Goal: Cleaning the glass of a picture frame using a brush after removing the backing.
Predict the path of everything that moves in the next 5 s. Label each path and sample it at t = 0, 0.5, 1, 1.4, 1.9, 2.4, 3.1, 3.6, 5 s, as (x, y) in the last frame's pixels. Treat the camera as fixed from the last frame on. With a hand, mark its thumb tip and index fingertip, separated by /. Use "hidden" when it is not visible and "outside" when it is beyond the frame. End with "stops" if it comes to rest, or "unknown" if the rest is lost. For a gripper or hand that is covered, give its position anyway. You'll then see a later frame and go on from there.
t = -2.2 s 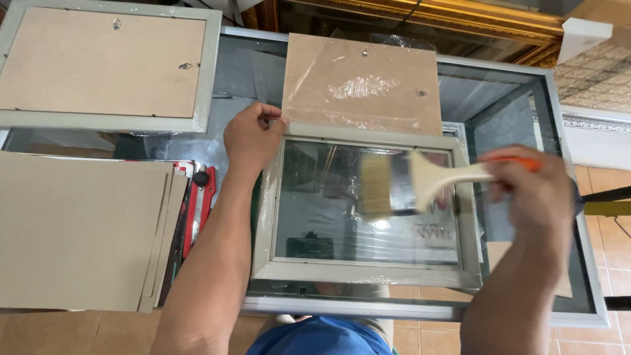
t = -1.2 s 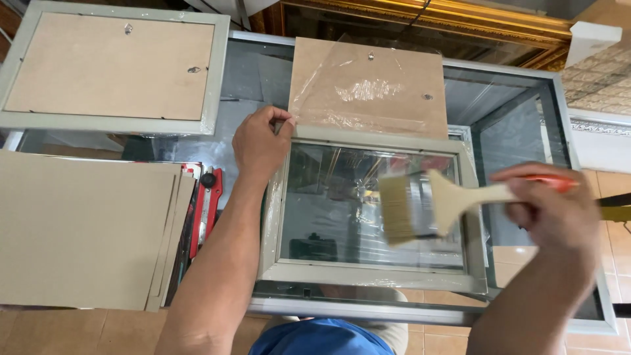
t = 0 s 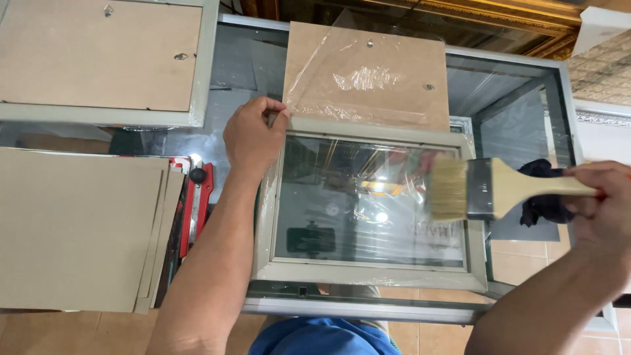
wide paintbrush with orange-tipped handle: (508, 187) (492, 174) (346, 158) (358, 178) (392, 155) (405, 162) (445, 163) (498, 169) (488, 213)
right hand: (582, 165)/(578, 167) (570, 161)/(557, 160) (396, 157)/(389, 153) (408, 165)/(400, 161) (448, 158)/(435, 159) (463, 157)/(452, 158) (510, 156)/(499, 160) (576, 156)/(561, 162) (560, 171)/(541, 179)

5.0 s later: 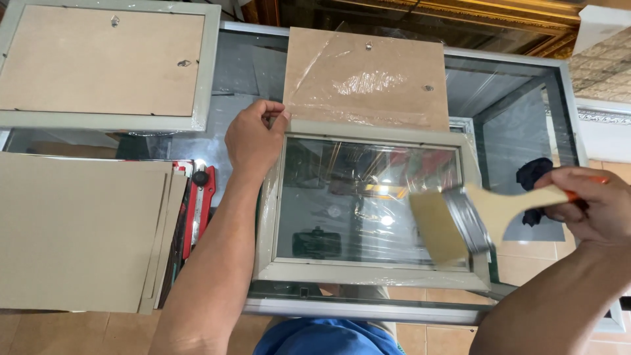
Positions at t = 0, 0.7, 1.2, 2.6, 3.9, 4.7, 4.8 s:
wide paintbrush with orange-tipped handle: (494, 211) (422, 173) (370, 185) (431, 159) (376, 168) (494, 191) (500, 166)
right hand: (567, 167)/(548, 175) (490, 151)/(479, 156) (437, 160)/(422, 166) (497, 142)/(485, 147) (438, 158)/(427, 160) (567, 162)/(553, 163) (583, 158)/(572, 159)

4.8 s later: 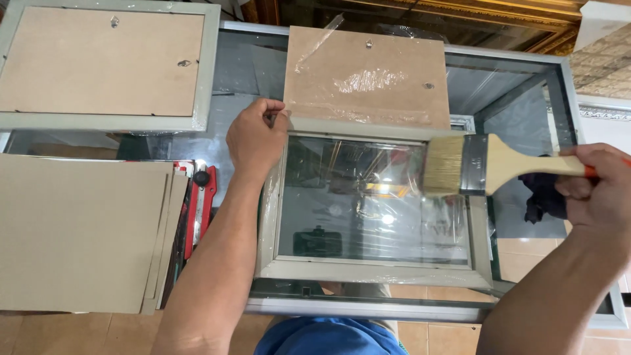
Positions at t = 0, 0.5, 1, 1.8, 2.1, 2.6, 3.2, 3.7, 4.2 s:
wide paintbrush with orange-tipped handle: (503, 165) (514, 182) (469, 198) (501, 162) (393, 161) (511, 173) (433, 173) (362, 187) (511, 176)
right hand: (587, 155)/(575, 157) (597, 159)/(578, 167) (535, 165)/(521, 170) (601, 138)/(577, 142) (467, 164)/(460, 150) (611, 141)/(583, 155) (514, 158)/(501, 153) (430, 194)/(420, 173) (622, 146)/(587, 148)

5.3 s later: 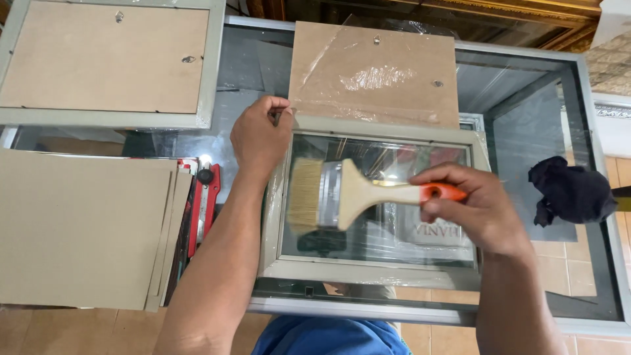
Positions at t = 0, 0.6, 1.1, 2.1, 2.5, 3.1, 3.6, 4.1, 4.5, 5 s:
wide paintbrush with orange-tipped handle: (357, 194) (447, 175) (535, 182) (443, 162) (457, 171) (373, 209) (352, 182) (366, 186) (443, 153) (471, 168)
right hand: (435, 202)/(425, 181) (551, 161)/(531, 161) outside/(621, 160) (540, 146)/(526, 151) (561, 146)/(539, 151) (440, 189)/(430, 183) (416, 199)/(409, 178) (438, 194)/(426, 177) (520, 148)/(511, 138) (539, 156)/(527, 150)

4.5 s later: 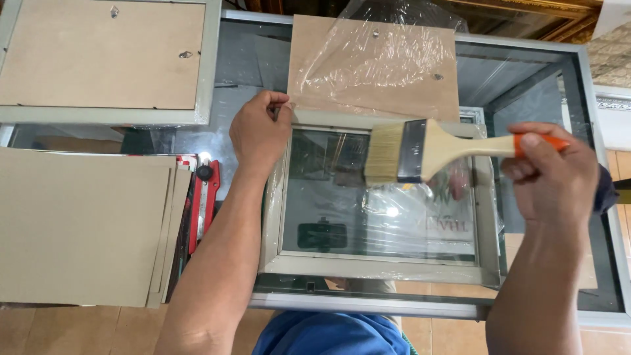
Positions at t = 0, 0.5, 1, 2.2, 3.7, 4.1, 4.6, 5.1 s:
wide paintbrush with orange-tipped handle: (441, 149) (470, 163) (479, 186) (549, 149) (447, 186) (390, 217) (361, 207) (433, 174)
right hand: (518, 142)/(509, 132) (538, 150)/(525, 145) (546, 159)/(534, 156) (625, 145)/(610, 144) (510, 156)/(500, 159) (446, 193)/(437, 189) (424, 204)/(412, 190) (500, 169)/(491, 161)

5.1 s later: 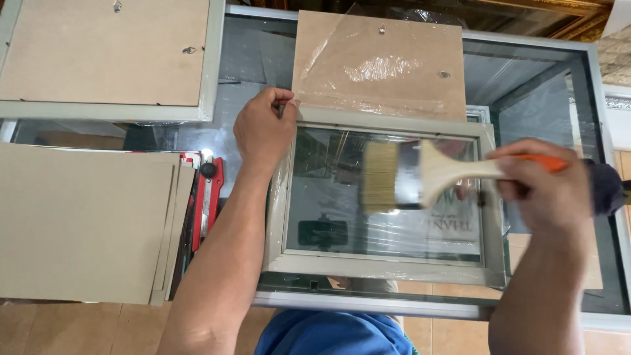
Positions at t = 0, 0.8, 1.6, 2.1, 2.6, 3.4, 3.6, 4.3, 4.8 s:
wide paintbrush with orange-tipped handle: (438, 173) (412, 180) (427, 182) (372, 197) (540, 215) (540, 186) (402, 159) (496, 156) (477, 158)
right hand: (507, 168)/(498, 160) (480, 176)/(469, 171) (489, 170)/(477, 168) (430, 191)/(419, 185) (608, 186)/(592, 184) (614, 166)/(603, 157) (467, 162)/(464, 147) (580, 161)/(565, 157) (527, 188)/(549, 168)

